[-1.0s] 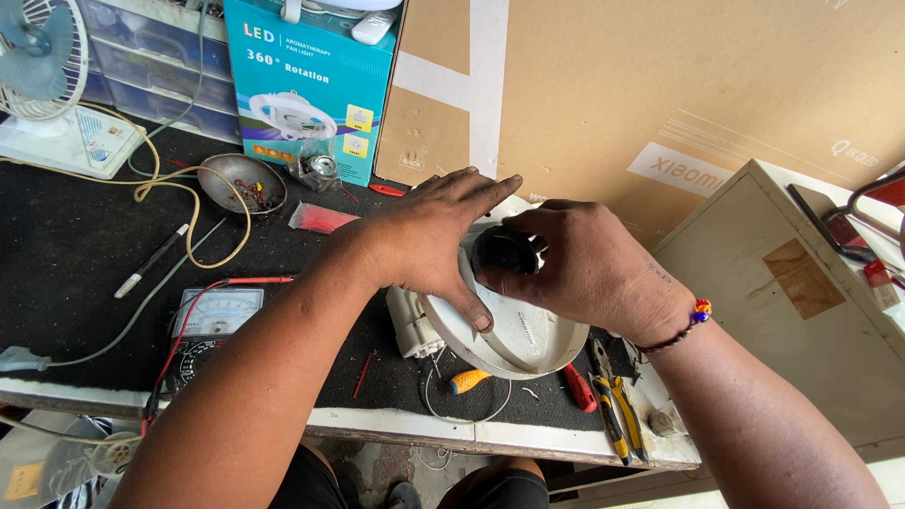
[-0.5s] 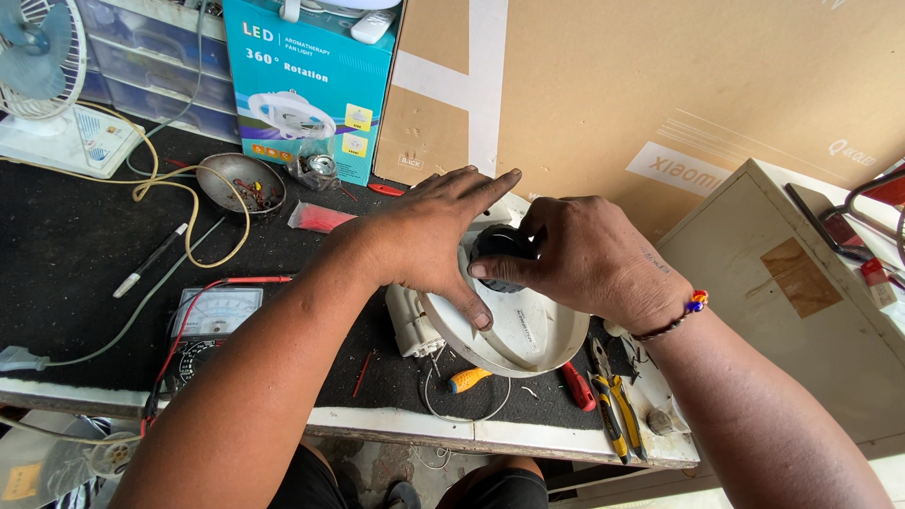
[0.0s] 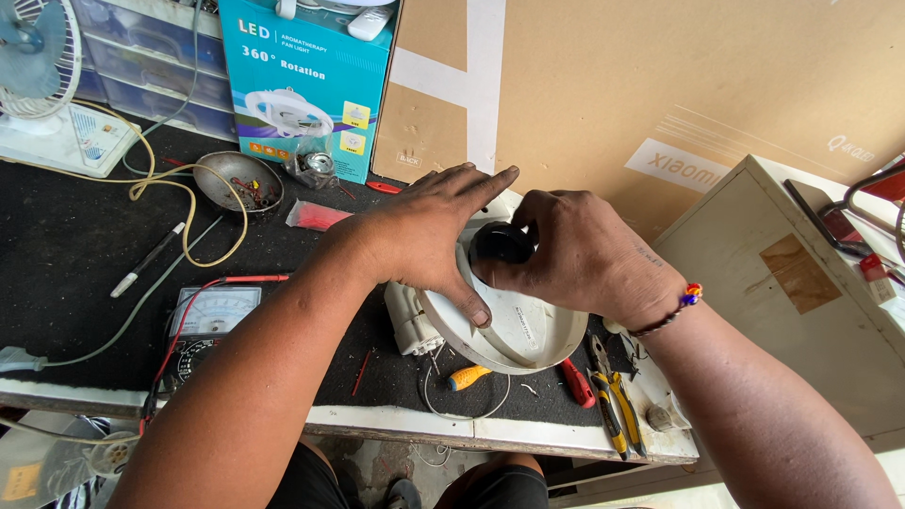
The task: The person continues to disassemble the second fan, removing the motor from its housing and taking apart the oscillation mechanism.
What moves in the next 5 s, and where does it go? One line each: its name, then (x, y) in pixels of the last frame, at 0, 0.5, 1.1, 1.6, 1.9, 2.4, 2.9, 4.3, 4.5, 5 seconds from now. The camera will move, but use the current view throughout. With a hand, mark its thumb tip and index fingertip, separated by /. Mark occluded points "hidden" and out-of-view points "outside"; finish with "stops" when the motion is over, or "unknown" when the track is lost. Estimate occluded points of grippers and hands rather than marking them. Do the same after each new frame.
right hand: (484, 272)/(526, 255) (484, 290)/(503, 244) (487, 281)/(529, 261) (498, 301)/(504, 249) (497, 296)/(523, 263) (497, 301)/(492, 245) (498, 285)/(492, 241) (487, 258)/(522, 197) (484, 245)/(512, 202) (512, 215)/(516, 215)

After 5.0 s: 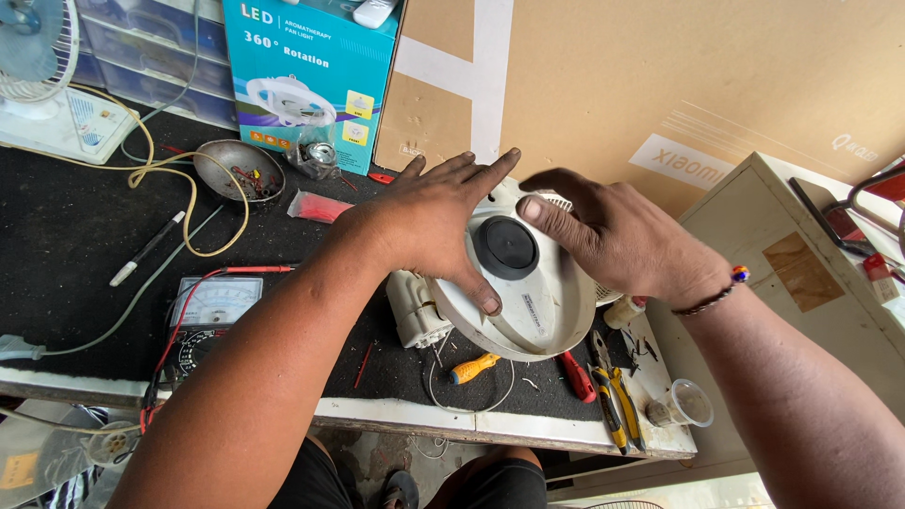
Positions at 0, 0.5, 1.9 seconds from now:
right hand: (528, 208)/(529, 208) (525, 230)/(527, 221) (496, 287)/(515, 221)

